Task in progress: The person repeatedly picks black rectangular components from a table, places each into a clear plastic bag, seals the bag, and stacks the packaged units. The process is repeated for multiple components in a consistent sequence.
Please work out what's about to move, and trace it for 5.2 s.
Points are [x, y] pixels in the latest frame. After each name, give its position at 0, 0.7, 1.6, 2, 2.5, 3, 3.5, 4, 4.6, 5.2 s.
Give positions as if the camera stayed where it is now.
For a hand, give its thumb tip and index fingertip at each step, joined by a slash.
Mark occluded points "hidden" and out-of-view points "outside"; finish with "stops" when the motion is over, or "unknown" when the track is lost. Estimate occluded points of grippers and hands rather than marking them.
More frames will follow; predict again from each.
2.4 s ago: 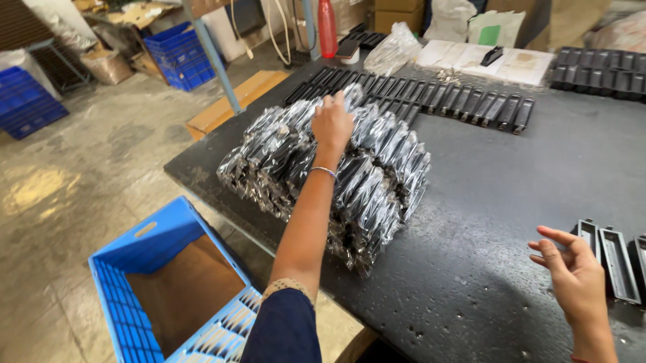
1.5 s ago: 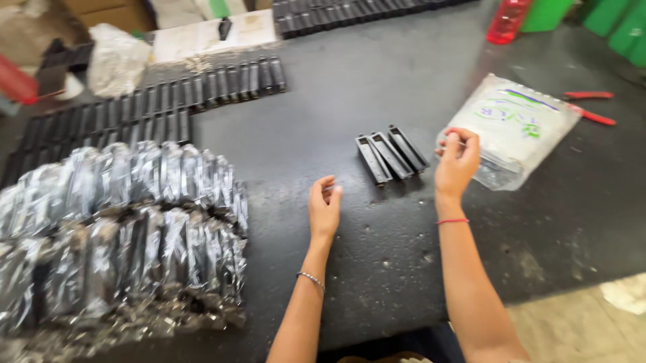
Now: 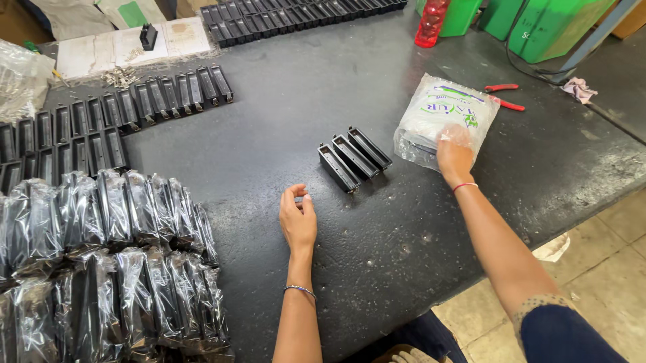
clear plastic bag: hidden [368, 223] [332, 246] [339, 256] [346, 246] [336, 250] [337, 247] [341, 250] [346, 257] [318, 260]
left hand: [306, 196]/[303, 187] [360, 208]/[351, 191] [300, 202]/[297, 196] [319, 204]/[317, 202] [310, 197]/[314, 200] [305, 196]/[305, 197] [313, 191]/[313, 213] [321, 203]/[320, 202] [302, 195]/[311, 203] [275, 190]/[285, 204]
right hand: [435, 129]/[442, 120] [360, 193]/[354, 192] [338, 197]/[333, 197] [331, 205]/[327, 202] [332, 193]/[333, 203] [328, 203]/[327, 202] [331, 184]/[337, 204] [329, 190]/[331, 196] [330, 189]/[326, 202] [338, 198]/[327, 208]

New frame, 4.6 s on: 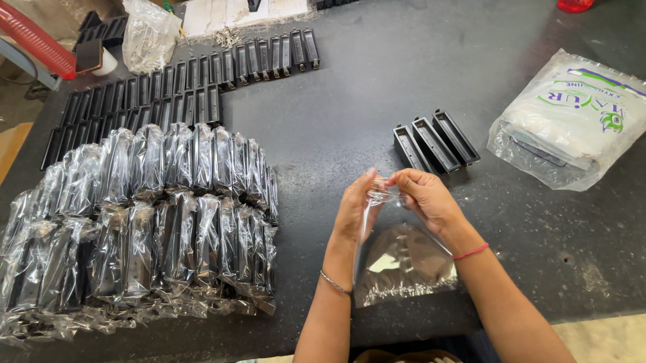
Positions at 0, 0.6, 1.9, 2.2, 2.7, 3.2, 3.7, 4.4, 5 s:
black rectangular component: [410, 148] [410, 148] [410, 148] [410, 148] [410, 148] [410, 150] [412, 194] [370, 179] [366, 193]
clear plastic bag: [402, 247] [371, 243] [403, 189] [347, 184] [351, 199] [342, 195] [339, 194] [355, 185] [356, 184]
left hand: [369, 175]/[376, 184] [342, 164]/[350, 181] [363, 175]/[361, 178] [304, 180]/[301, 184] [381, 211]/[373, 167] [360, 184]/[358, 169] [363, 181]/[363, 169] [398, 184]/[392, 164] [396, 175]/[385, 153]
right hand: [400, 174]/[393, 186] [406, 185]/[392, 193] [373, 211]/[381, 156] [364, 229]/[361, 176] [379, 215]/[368, 181] [412, 176]/[417, 164] [435, 179]/[428, 184] [393, 191]/[388, 185] [397, 196]/[388, 193]

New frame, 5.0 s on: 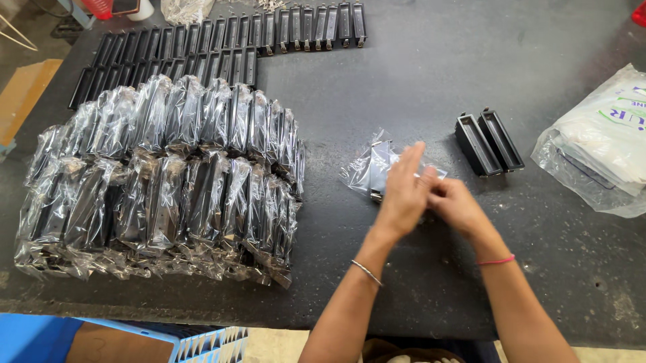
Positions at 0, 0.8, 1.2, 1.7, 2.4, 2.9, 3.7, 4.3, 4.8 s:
black rectangular component: [394, 184] [380, 194] [395, 207] [412, 195] [415, 179] [405, 203] [411, 205] [409, 199] [419, 184]
clear plastic bag: [382, 173] [388, 182] [394, 202] [406, 194] [404, 172] [402, 203] [409, 204] [408, 197] [416, 185]
left hand: [428, 170]/[419, 146] [382, 182]/[381, 183] [410, 201]/[401, 194] [419, 181]/[408, 186] [396, 163]/[356, 145] [392, 170]/[387, 169] [413, 182]/[417, 172] [419, 178]/[410, 159] [418, 181]/[408, 168]
right hand: [420, 192]/[412, 188] [445, 173]/[436, 170] [449, 172]/[441, 169] [454, 168]/[451, 167] [435, 174]/[429, 164] [419, 194]/[410, 182] [426, 190]/[416, 177] [423, 188]/[418, 168] [436, 166]/[440, 159]

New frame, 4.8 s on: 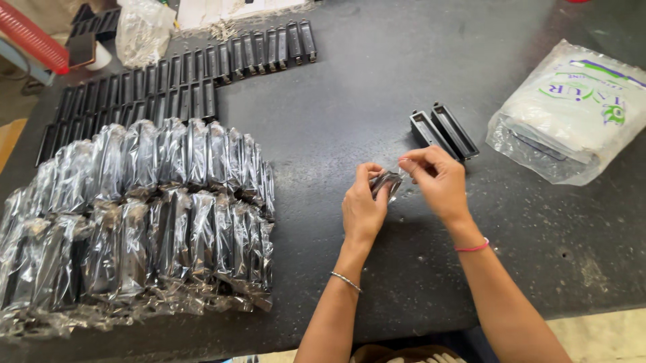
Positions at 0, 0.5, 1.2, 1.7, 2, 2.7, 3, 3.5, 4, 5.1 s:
black rectangular component: [383, 187] [382, 186] [387, 185] [387, 185] [389, 186] [387, 187] [389, 184] [389, 184] [392, 187] [394, 170]
clear plastic bag: [386, 186] [386, 184] [390, 183] [390, 182] [392, 182] [388, 186] [391, 182] [391, 182] [394, 185] [393, 169]
left hand: [387, 182]/[376, 170] [386, 180]/[380, 168] [388, 185]/[383, 169] [386, 184]/[390, 167] [388, 183]/[393, 167] [391, 181]/[391, 170] [391, 184]/[385, 166] [389, 181]/[391, 168] [391, 185]/[393, 172] [394, 175]/[379, 156]
right hand: [400, 164]/[403, 157] [411, 162]/[405, 156] [400, 170]/[391, 160] [401, 166]/[396, 166] [402, 167]/[400, 170] [397, 174]/[390, 172] [400, 169]/[395, 169] [399, 166]/[397, 169] [404, 173]/[398, 170] [406, 167]/[401, 158]

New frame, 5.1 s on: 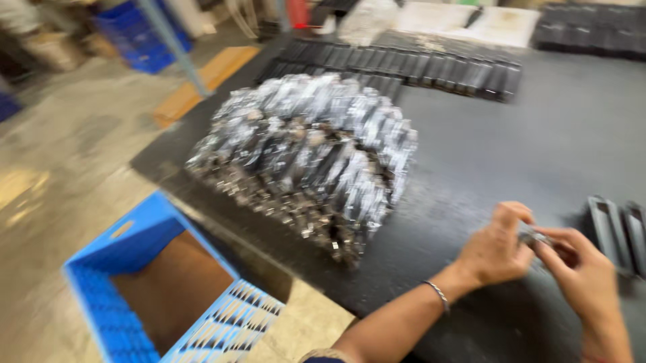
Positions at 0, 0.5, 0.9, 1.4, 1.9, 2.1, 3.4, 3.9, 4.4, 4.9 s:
black rectangular component: [527, 240] [506, 251] [355, 99] [297, 83] [309, 93] [317, 93] hidden hidden hidden hidden
clear plastic bag: [527, 238] [506, 251] [355, 99] [297, 83] [309, 93] [317, 93] hidden hidden hidden hidden
left hand: [527, 244]/[522, 217] [521, 251]/[516, 221] [364, 100]/[360, 80] [308, 74]/[313, 59] [340, 63]/[321, 39] [350, 78]/[332, 53] [504, 223]/[506, 209] [512, 226]/[515, 215] [513, 227]/[518, 218] [516, 226]/[521, 217]
right hand: [541, 245]/[540, 235] [529, 236]/[529, 225] [536, 227]/[534, 212] [530, 234]/[527, 226] [536, 235]/[530, 225] [536, 237]/[530, 227] outside outside outside outside

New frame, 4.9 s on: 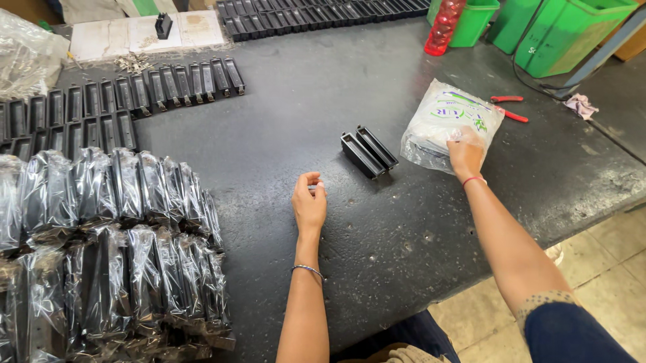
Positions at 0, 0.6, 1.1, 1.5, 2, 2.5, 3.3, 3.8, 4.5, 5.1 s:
clear plastic bag: hidden hidden hidden hidden [418, 184] [401, 186] [295, 197] [331, 208] [345, 243] [350, 242]
left hand: [319, 183]/[317, 174] [320, 184]/[318, 175] [372, 195]/[370, 184] [423, 178]/[420, 151] [425, 185]/[422, 161] [360, 182]/[359, 185] [274, 180]/[268, 179] [289, 177]/[286, 173] [322, 184]/[321, 185] [321, 182]/[324, 194]
right hand: [443, 127]/[453, 122] [432, 138]/[446, 141] [419, 158]/[438, 162] [426, 154]/[444, 145] [441, 197]/[438, 202] [433, 188]/[430, 191] [434, 131]/[444, 131] [393, 154]/[389, 154] [337, 190]/[336, 188] [336, 179]/[338, 193]

